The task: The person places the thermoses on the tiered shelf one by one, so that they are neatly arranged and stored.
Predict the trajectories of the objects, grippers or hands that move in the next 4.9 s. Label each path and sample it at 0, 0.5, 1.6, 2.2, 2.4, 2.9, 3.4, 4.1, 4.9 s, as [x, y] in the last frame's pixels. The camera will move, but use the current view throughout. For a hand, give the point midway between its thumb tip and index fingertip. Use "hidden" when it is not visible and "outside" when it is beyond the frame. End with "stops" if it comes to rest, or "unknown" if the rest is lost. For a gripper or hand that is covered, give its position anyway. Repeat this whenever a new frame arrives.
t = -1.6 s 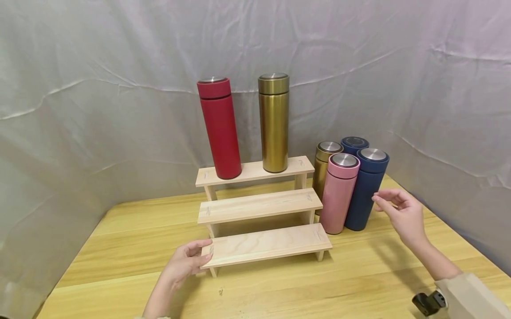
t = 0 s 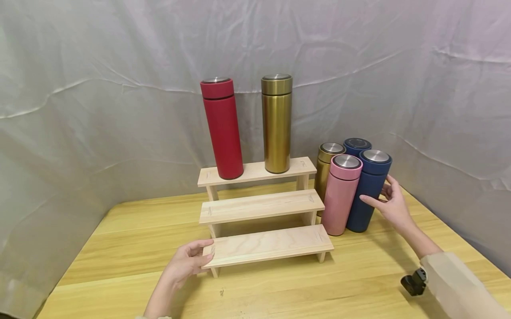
blue thermos with silver lid: [369, 191] [369, 191] [370, 192] [370, 193] [371, 194] [373, 196] [374, 198] [377, 198] [380, 197]
right hand: [375, 185] [368, 185] [371, 185] [374, 186] [375, 188] [377, 192] [379, 194] [383, 196] [384, 195]

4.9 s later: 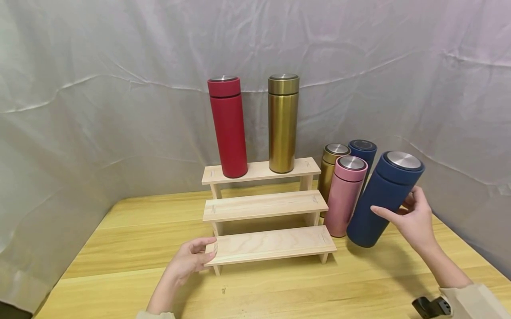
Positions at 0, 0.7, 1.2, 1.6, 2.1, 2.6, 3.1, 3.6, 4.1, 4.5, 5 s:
blue thermos with silver lid: [385, 199] [380, 195] [373, 191] [369, 187] [362, 184] [359, 184] [348, 178] [325, 172] [299, 168] [275, 163] [250, 162]
right hand: [389, 197] [382, 194] [375, 188] [371, 184] [364, 180] [361, 179] [348, 174] [327, 168] [301, 166] [276, 160] [252, 157]

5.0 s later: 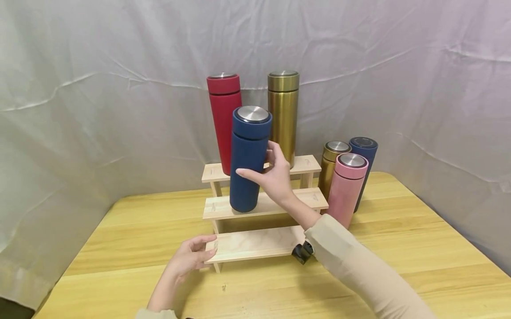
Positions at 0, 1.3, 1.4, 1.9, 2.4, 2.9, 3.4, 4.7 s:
blue thermos with silver lid: [250, 159] [230, 163] stops
right hand: [251, 155] [234, 157] [235, 157] [237, 155] [247, 158] [260, 166] [280, 174] [324, 184]

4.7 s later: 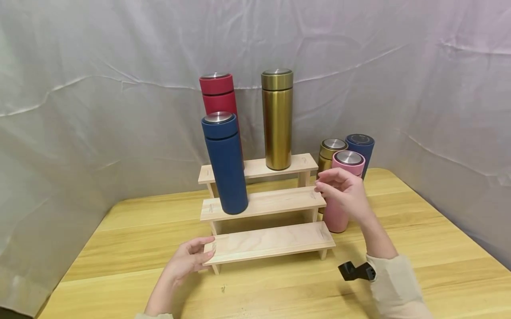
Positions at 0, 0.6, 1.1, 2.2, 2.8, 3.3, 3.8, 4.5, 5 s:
pink thermos: [341, 198] [341, 198] [341, 198] [341, 198] [343, 192] [344, 192] [345, 190] [351, 180] [354, 172]
right hand: [321, 183] [350, 175] [367, 173] [351, 180] [345, 190] [344, 191] [349, 186] [354, 182] [358, 174]

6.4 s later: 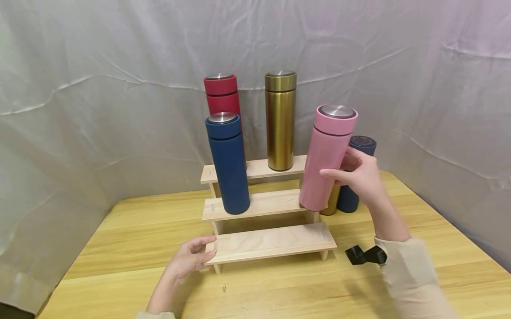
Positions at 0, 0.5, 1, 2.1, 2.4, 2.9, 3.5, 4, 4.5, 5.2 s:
pink thermos: [327, 159] [307, 158] [292, 160] [286, 159] stops
right hand: [328, 159] [309, 157] [295, 159] [293, 157] [293, 157] [300, 157] [312, 164] [327, 172] [340, 177] [359, 181]

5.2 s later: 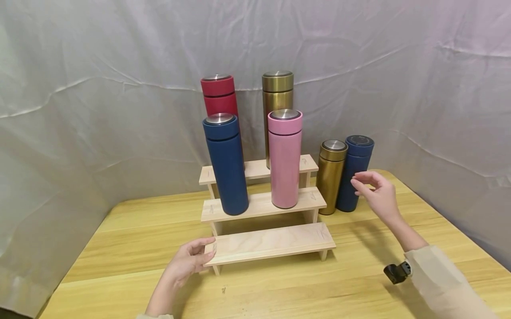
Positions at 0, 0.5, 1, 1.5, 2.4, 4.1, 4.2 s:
blue thermos with dark lid: [354, 174] [354, 174] [354, 174] [354, 174] [353, 173] [367, 181] [367, 181]
right hand: [358, 180] [362, 177] [368, 170] [366, 162] [358, 165] [375, 175] [374, 174]

